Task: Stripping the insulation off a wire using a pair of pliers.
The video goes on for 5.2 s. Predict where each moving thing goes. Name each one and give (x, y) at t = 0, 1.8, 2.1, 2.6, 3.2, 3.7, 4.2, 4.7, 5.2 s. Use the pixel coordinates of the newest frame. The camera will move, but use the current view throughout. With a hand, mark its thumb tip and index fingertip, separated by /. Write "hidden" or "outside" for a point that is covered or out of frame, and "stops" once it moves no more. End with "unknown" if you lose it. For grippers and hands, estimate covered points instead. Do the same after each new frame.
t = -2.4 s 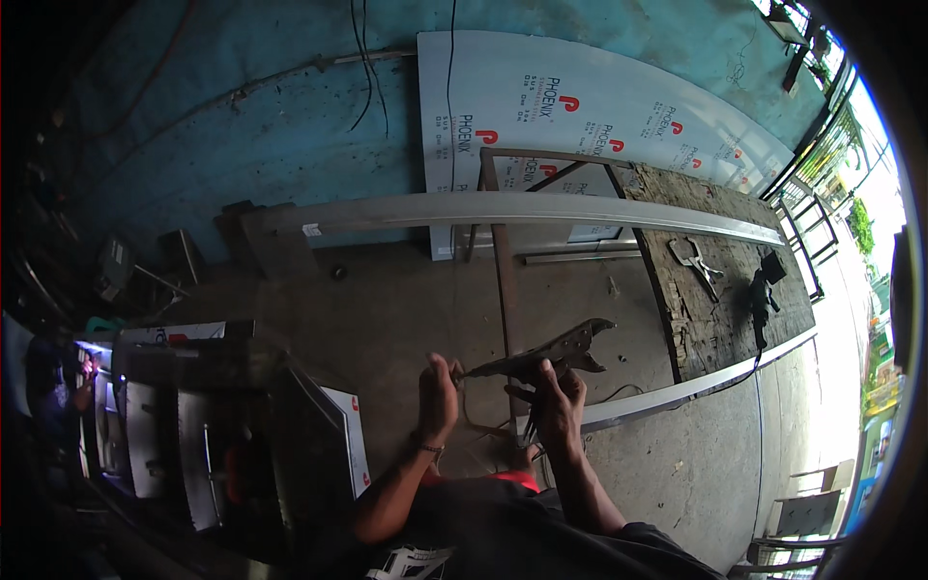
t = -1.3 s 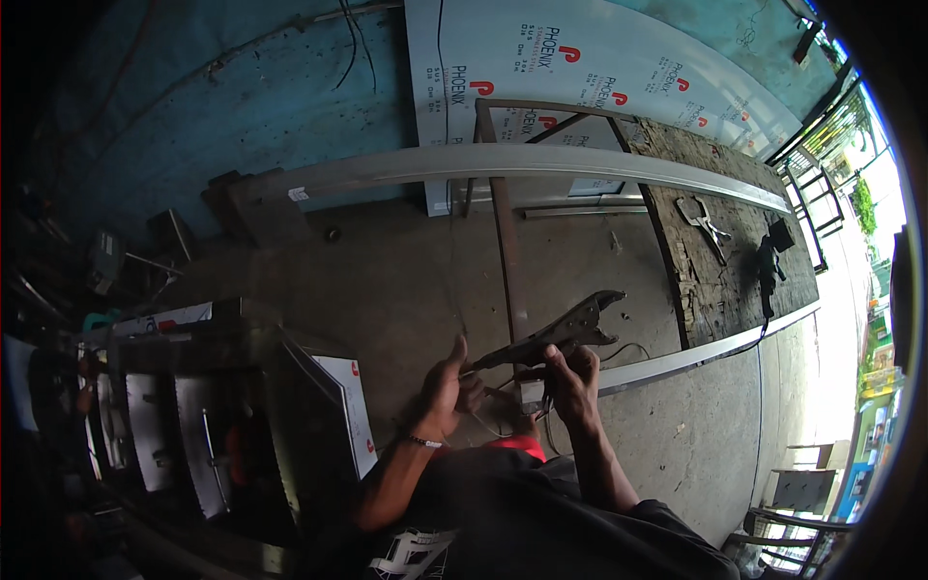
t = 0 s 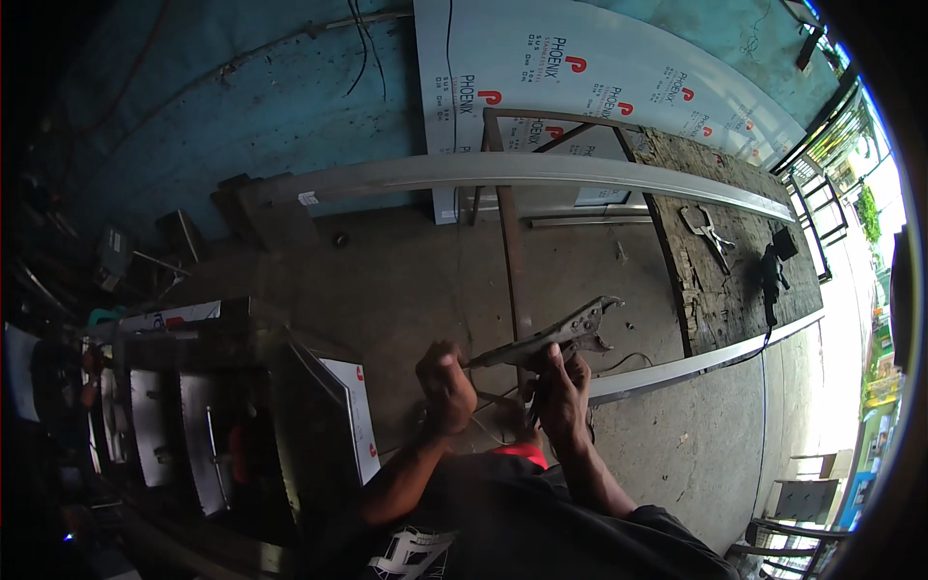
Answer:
dark metal locking pliers: (558, 336) (562, 324) (563, 320) (563, 322) (564, 324) (559, 327) (558, 331) (543, 334) (466, 388)
left hand: (452, 344)/(453, 362) (473, 346)/(460, 362) (460, 325)/(469, 373) (467, 342)/(475, 383) (461, 337)/(470, 380) (458, 336)/(464, 368) (451, 333)/(463, 380) (433, 340)/(448, 374) (440, 426)/(445, 422)
right hand: (553, 344)/(540, 364) (561, 331)/(545, 358) (569, 330)/(544, 334) (579, 327)/(548, 325) (571, 330)/(544, 328) (560, 338)/(536, 346) (559, 341)/(549, 361) (544, 341)/(522, 358) (463, 398)/(466, 419)

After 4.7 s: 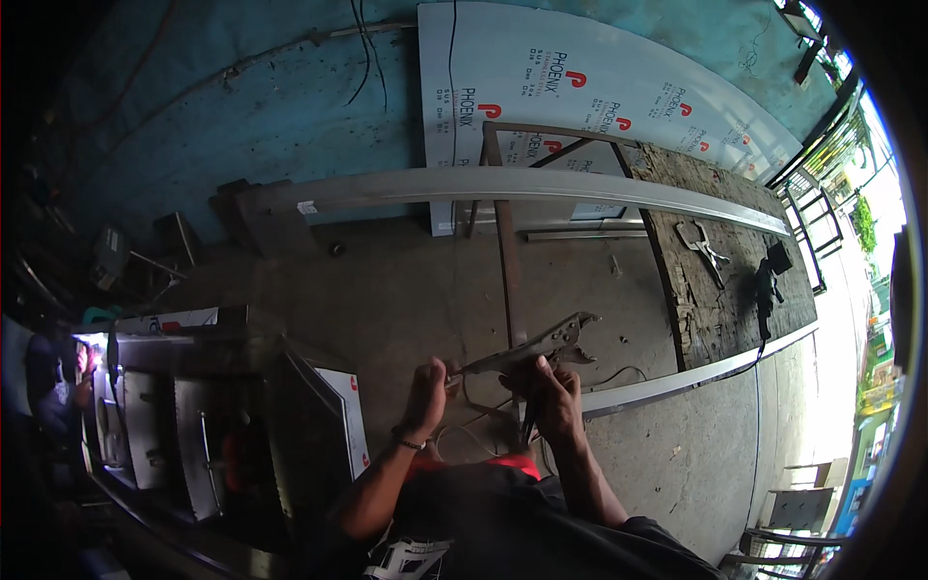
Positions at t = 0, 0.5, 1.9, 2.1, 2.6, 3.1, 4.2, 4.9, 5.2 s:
dark metal locking pliers: (539, 349) (462, 401) (499, 423) stops
left hand: (431, 354)/(445, 388) (436, 438)/(441, 434) (467, 427)/(468, 424) (469, 431)/(471, 423) (467, 452)/(485, 416) (461, 447)/(482, 418) (456, 443)/(469, 422) (454, 449)/(463, 426) (453, 443)/(465, 418)
right hand: (541, 356)/(518, 373) (459, 411)/(462, 431) (483, 411)/(483, 409) (485, 408)/(486, 408) (489, 410)/(484, 411) (493, 411)/(482, 409) (483, 418)/(479, 410) (491, 412)/(477, 412) (493, 411)/(475, 413)

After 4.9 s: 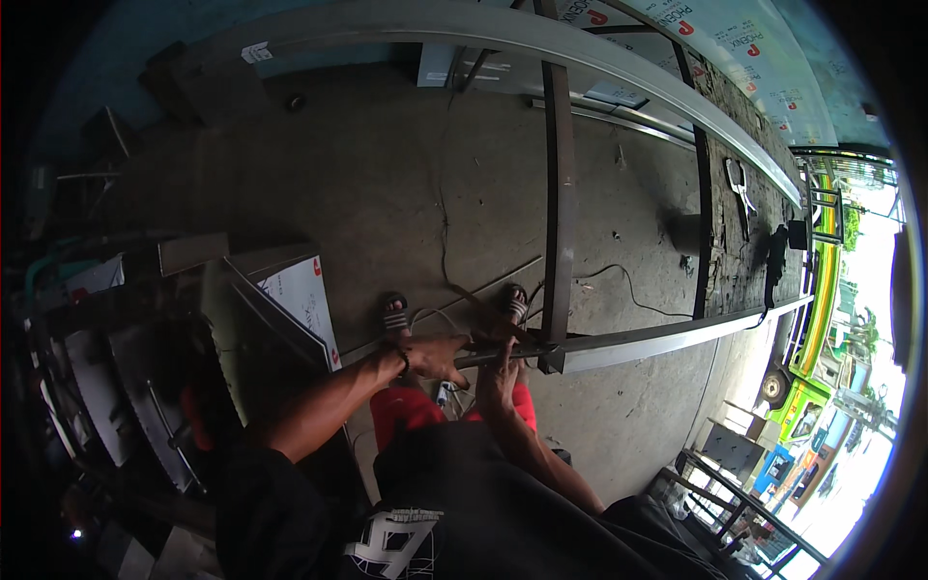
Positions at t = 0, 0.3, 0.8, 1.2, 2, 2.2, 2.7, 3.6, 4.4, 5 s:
left hand: (459, 380)/(465, 344) (459, 372)/(471, 336) (461, 366)/(473, 342) (443, 354)/(447, 339) (477, 353)/(463, 376) (486, 357)/(468, 377) (501, 363)/(492, 369) (496, 358)/(471, 380) (494, 366)/(463, 384) (497, 362)/(469, 387)
right hand: (511, 341)/(487, 332) (513, 338)/(483, 332) (509, 335)/(488, 334) (477, 343)/(474, 338) (490, 365)/(503, 341) (499, 358)/(493, 353) (505, 338)/(487, 339) (549, 389)/(570, 370) (571, 367)/(583, 342) (572, 363)/(588, 341)

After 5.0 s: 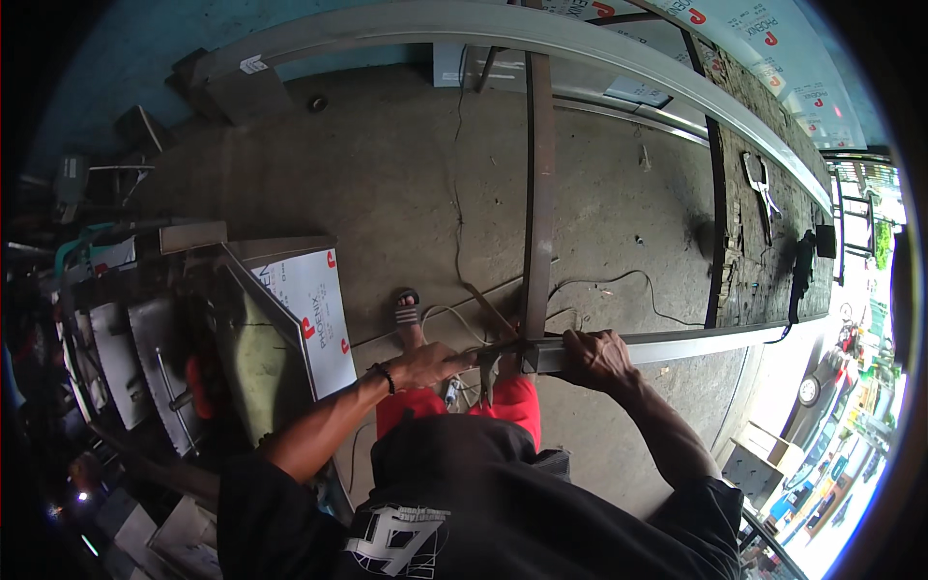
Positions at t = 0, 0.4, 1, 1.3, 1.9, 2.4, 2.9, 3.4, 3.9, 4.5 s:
left hand: (473, 357)/(448, 381) (473, 355)/(441, 371) (439, 363)/(433, 346) (458, 354)/(452, 341) (459, 352)/(459, 326) (448, 367)/(477, 331) (440, 368)/(461, 333) (446, 361)/(459, 328) (448, 350)/(465, 325) (455, 353)/(466, 329)
right hand: (555, 366)/(573, 343) (553, 372)/(574, 327) (559, 376)/(585, 344) (484, 371)/(498, 366) (489, 330)/(483, 325) (493, 333)/(472, 328) (497, 332)/(469, 331) (497, 324)/(467, 332) (495, 321)/(482, 326) (494, 325)/(475, 329)

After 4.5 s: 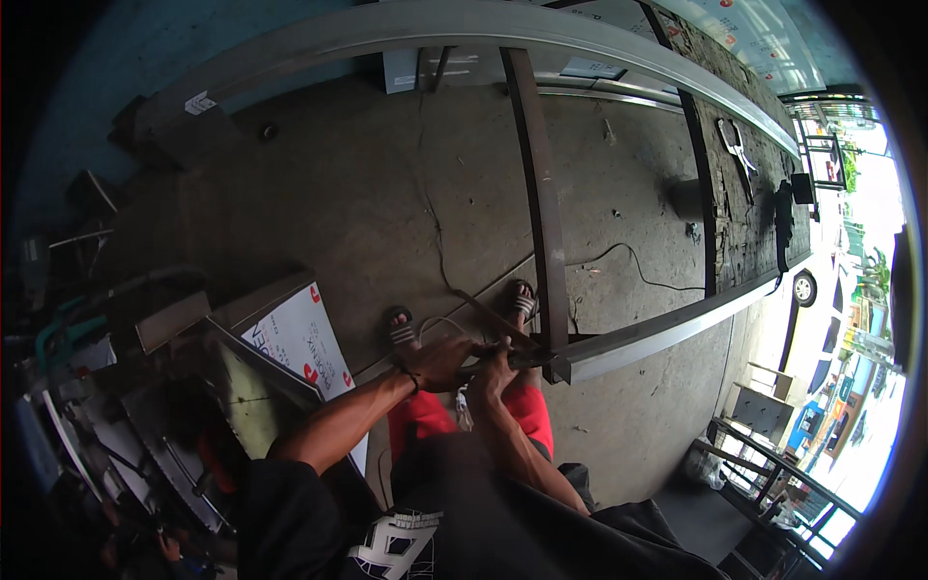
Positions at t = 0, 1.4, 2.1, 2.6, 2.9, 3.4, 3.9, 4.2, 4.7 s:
left hand: (474, 373)/(479, 346) (440, 335)/(446, 347) (427, 360)/(430, 362) (426, 356)/(422, 357) (430, 358)/(428, 365) (428, 356)/(427, 350) (428, 353)/(427, 351) (425, 334)/(418, 325) (424, 329)/(423, 324)
right hand: (508, 337)/(490, 345) (509, 335)/(500, 335) (511, 332)/(487, 343) (511, 331)/(487, 343) (512, 331)/(490, 340) (514, 325)/(504, 321) stops

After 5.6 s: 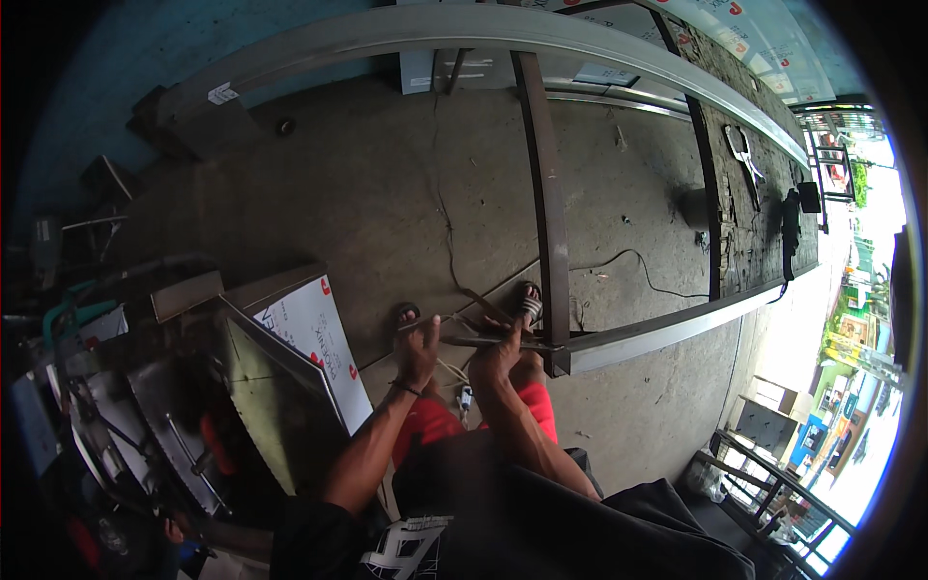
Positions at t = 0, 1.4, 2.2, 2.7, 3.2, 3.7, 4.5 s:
left hand: (435, 325)/(430, 323) (425, 321)/(427, 322) (428, 303)/(424, 309) (436, 284)/(426, 304) (435, 295)/(428, 309) (434, 297)/(422, 309) (456, 346)/(461, 299)

